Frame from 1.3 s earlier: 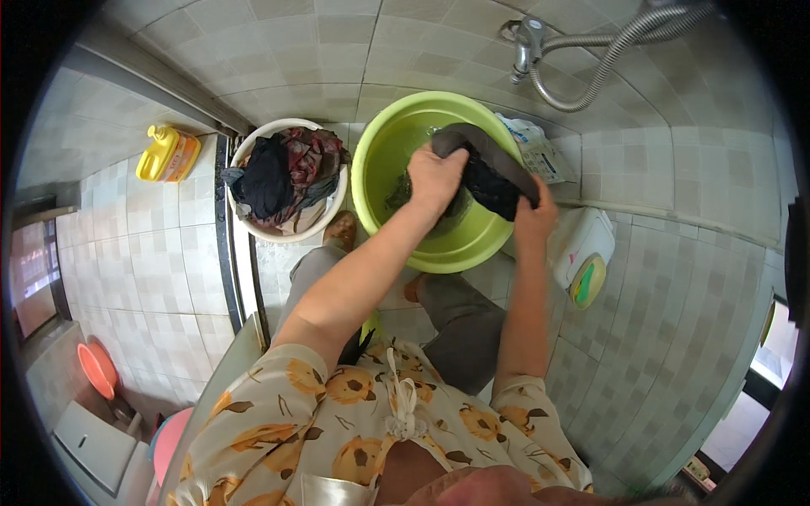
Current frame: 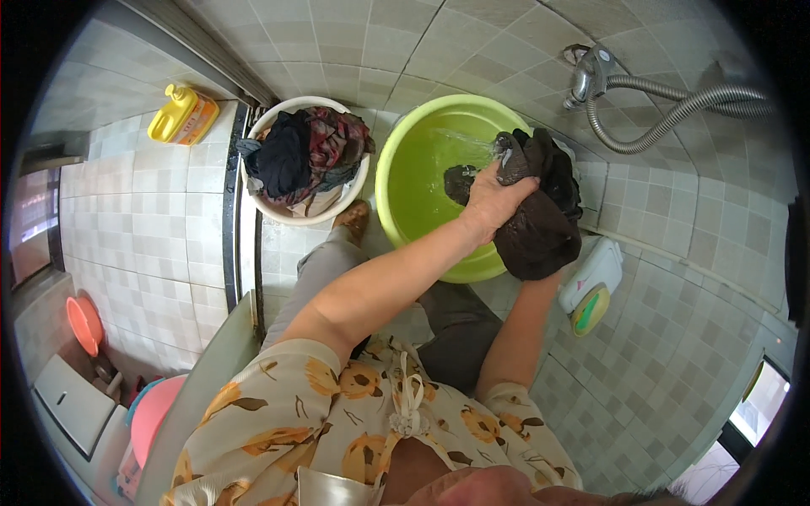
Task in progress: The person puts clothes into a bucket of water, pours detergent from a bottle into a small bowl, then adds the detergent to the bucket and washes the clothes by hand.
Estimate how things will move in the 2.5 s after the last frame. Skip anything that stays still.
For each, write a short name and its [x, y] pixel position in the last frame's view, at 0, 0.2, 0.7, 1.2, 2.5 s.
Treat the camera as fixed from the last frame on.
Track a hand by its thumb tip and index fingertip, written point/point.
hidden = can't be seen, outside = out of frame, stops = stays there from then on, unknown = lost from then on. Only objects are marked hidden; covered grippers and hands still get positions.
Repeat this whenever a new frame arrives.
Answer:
dark brown wet garment: [538, 209] [541, 211] [542, 211] [529, 202] [306, 156]
left hand: [538, 183]/[528, 168] [543, 189]/[541, 176] [531, 188]/[524, 182] [489, 159]/[471, 146] [280, 158]/[258, 144]
right hand: [563, 224]/[554, 205] [559, 218]/[550, 201] [554, 219]/[550, 202] [562, 208]/[575, 198] [337, 168]/[345, 140]

